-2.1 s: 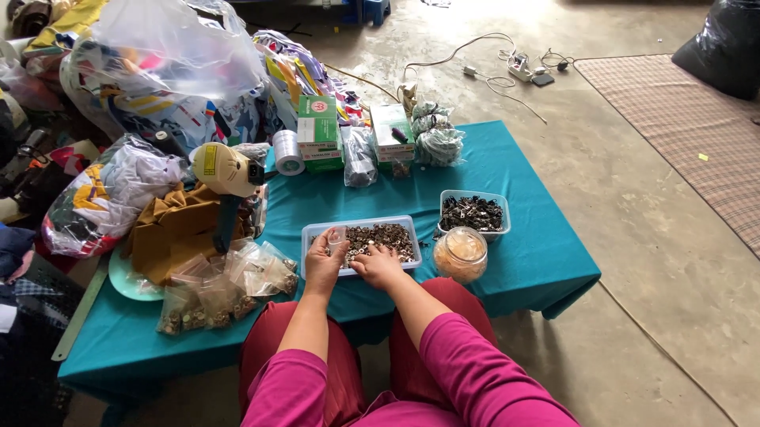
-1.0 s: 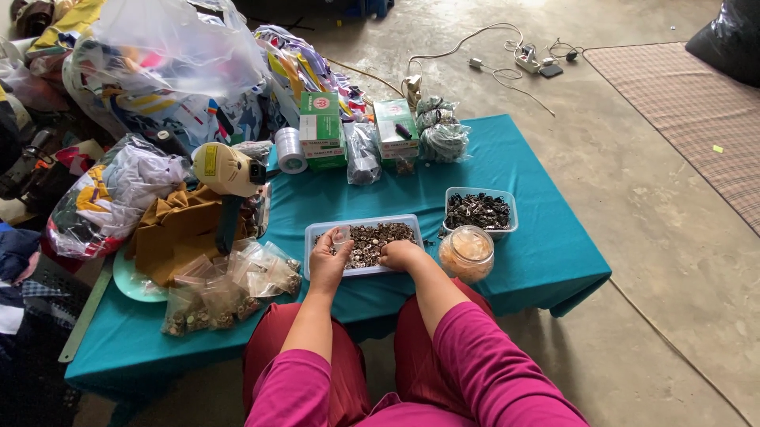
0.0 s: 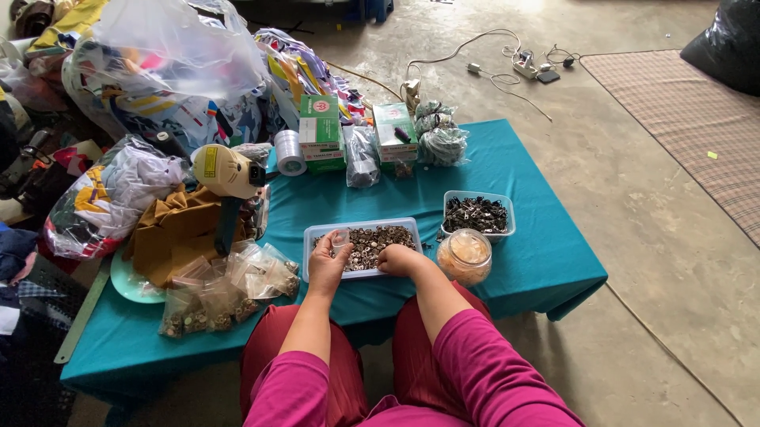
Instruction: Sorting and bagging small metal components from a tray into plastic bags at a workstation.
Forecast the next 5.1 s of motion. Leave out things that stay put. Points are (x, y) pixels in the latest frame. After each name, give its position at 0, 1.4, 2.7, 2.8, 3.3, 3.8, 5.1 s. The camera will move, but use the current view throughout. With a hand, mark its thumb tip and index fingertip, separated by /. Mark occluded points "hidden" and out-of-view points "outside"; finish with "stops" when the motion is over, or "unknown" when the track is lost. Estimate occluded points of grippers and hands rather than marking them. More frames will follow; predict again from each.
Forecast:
small clear zip bag: (340, 240) (340, 240) (341, 239) (340, 240) (339, 240) (348, 243) (356, 250)
left hand: (355, 246)/(342, 232) (355, 247)/(341, 232) (354, 246)/(341, 232) (355, 247)/(342, 231) (353, 247)/(340, 232) (359, 250)/(346, 234) (366, 256)/(357, 238)
right hand: (377, 267)/(376, 268) (385, 265)/(375, 258) (386, 234)/(390, 226) (387, 234)/(391, 226) (386, 250)/(382, 238) (380, 244)/(378, 234) (371, 245)/(356, 236)

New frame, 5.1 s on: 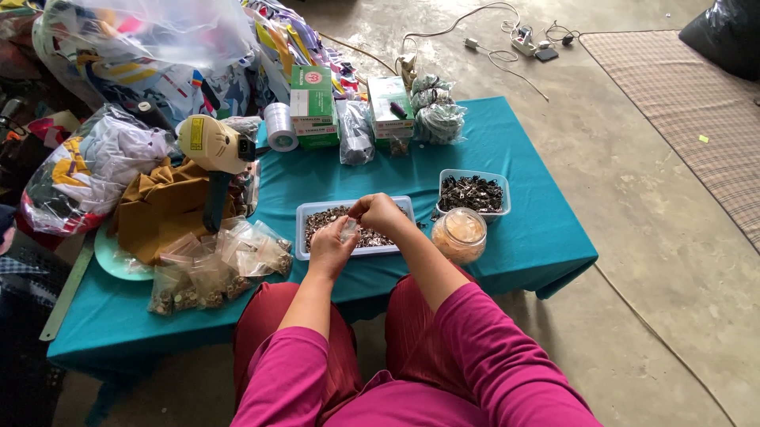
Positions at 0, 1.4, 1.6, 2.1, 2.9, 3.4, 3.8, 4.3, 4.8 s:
small clear zip bag: (349, 229) (351, 226) (354, 225) (356, 221) (364, 218) (355, 212) (356, 210) (361, 214) (351, 224)
left hand: (359, 235)/(349, 217) (361, 230)/(357, 213) (362, 231)/(360, 209) (365, 239)/(367, 220) (367, 240)/(367, 233) (364, 234)/(364, 229) (365, 233)/(367, 231) (363, 236)/(365, 233) (352, 229)/(358, 228)
right hand: (364, 224)/(349, 215) (372, 219)/(351, 220) (361, 225)/(355, 226) (358, 202)/(357, 187) (372, 204)/(369, 205) (362, 218)/(365, 215) (367, 208)/(368, 213) (370, 210)/(369, 211) (359, 217)/(359, 220)

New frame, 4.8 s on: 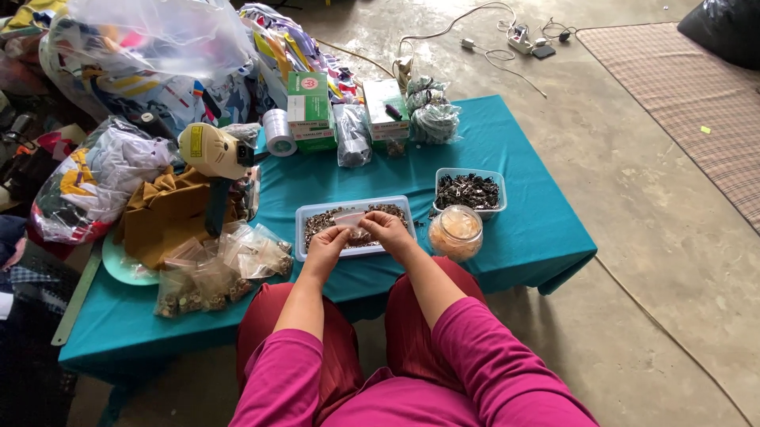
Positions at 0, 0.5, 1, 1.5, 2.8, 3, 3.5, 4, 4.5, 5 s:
small clear zip bag: (350, 225) (304, 212) (250, 244) (251, 259) hidden hidden hidden hidden hidden hidden
small clear zip bag: hidden hidden hidden hidden (395, 207) (362, 236) (356, 232) (349, 236) (356, 233) (349, 232)
left hand: (351, 230)/(357, 229) (310, 221)/(312, 215) (247, 249)/(249, 242) (244, 279)/(243, 271) (351, 237)/(343, 220) (359, 233)/(362, 232) (350, 230)/(351, 233) (344, 231)/(344, 231) (345, 230)/(347, 235) (339, 233)/(332, 219)
right hand: (358, 218)/(358, 221) (364, 227)/(362, 223) (365, 229)/(362, 225) (370, 227)/(366, 223) (409, 198)/(414, 201) (369, 226)/(371, 228) (373, 223)/(372, 221) (359, 229)/(364, 231) (375, 216)/(375, 228) (365, 229)/(366, 231)

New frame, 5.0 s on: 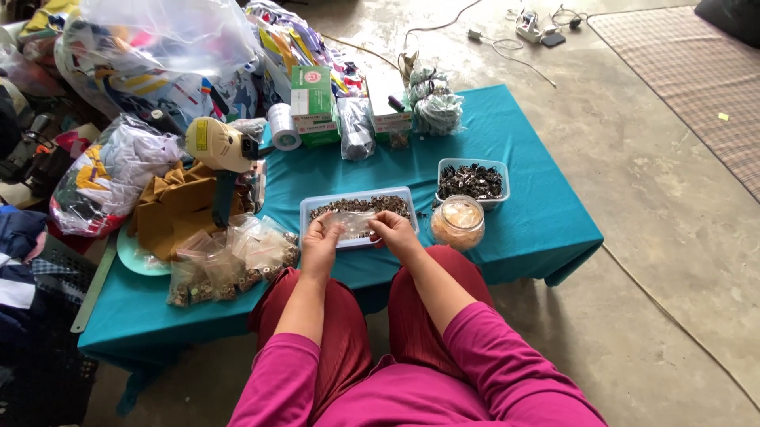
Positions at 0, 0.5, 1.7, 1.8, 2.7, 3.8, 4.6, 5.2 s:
small clear zip bag: (351, 223) (357, 253) (370, 230) (372, 227) (359, 237) (352, 235) (356, 246) (355, 247)
left hand: (341, 224)/(334, 210) (359, 239)/(358, 230) (358, 238)/(352, 221) (366, 240)/(367, 239) (355, 236)/(353, 245) (354, 244)/(350, 247) (372, 257)/(362, 228) (366, 254)/(364, 231)
right hand: (367, 221)/(369, 222) (360, 240)/(366, 239) (387, 205)/(385, 213) (393, 204)/(390, 210) (351, 243)/(359, 235) (366, 252)/(362, 253) (360, 240)/(357, 247) (357, 245)/(359, 255)

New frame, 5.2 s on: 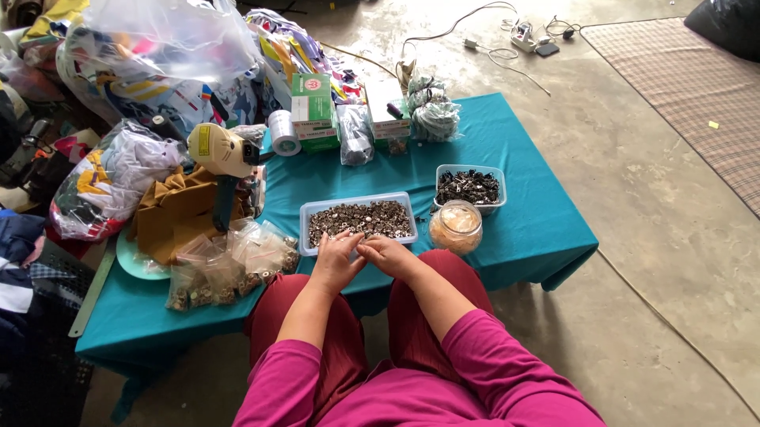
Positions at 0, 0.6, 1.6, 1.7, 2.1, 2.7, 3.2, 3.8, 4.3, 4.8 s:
small clear zip bag: (355, 250) (353, 247) (348, 240) (349, 242) (349, 249) (371, 233) (355, 257) (352, 252) (316, 223) (316, 210)
left hand: (367, 257)/(364, 234) (365, 251)/(362, 227) (357, 248)/(348, 220) (356, 248)/(350, 223) (368, 252)/(360, 230) (357, 253)/(366, 235) (356, 232)/(375, 243) (358, 240)/(359, 236) (313, 209)/(311, 206) (318, 199)/(311, 194)
right hand: (358, 247)/(360, 257) (355, 247)/(351, 242) (350, 246)/(344, 229) (354, 247)/(349, 235) (361, 245)/(354, 241) (385, 212)/(384, 221) (363, 236)/(362, 240) (368, 228)/(364, 226) (341, 235)/(335, 228) (367, 221)/(366, 217)

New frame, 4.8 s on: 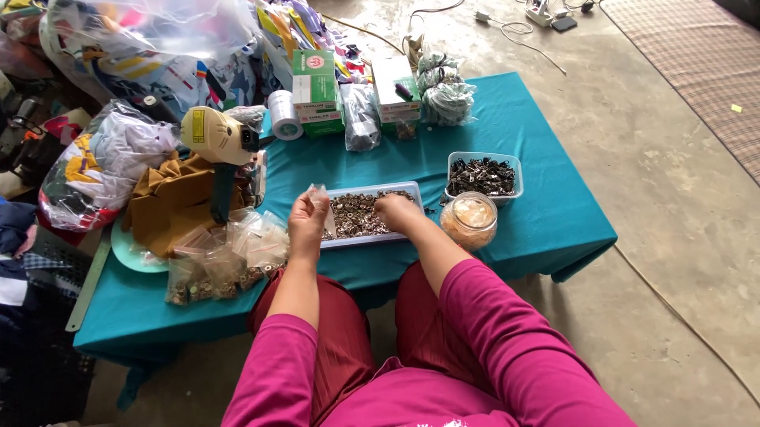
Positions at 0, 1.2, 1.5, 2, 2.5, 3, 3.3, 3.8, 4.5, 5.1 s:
small clear zip bag: (323, 206) (348, 214) (349, 217) (352, 220) stops
left hand: (326, 195)/(318, 189) (363, 223)/(345, 203) (361, 225)/(345, 206) (363, 228)/(349, 212) stops
right hand: (375, 214)/(374, 210) (384, 199)/(382, 196) (379, 201)/(376, 195) (370, 213)/(365, 200) stops

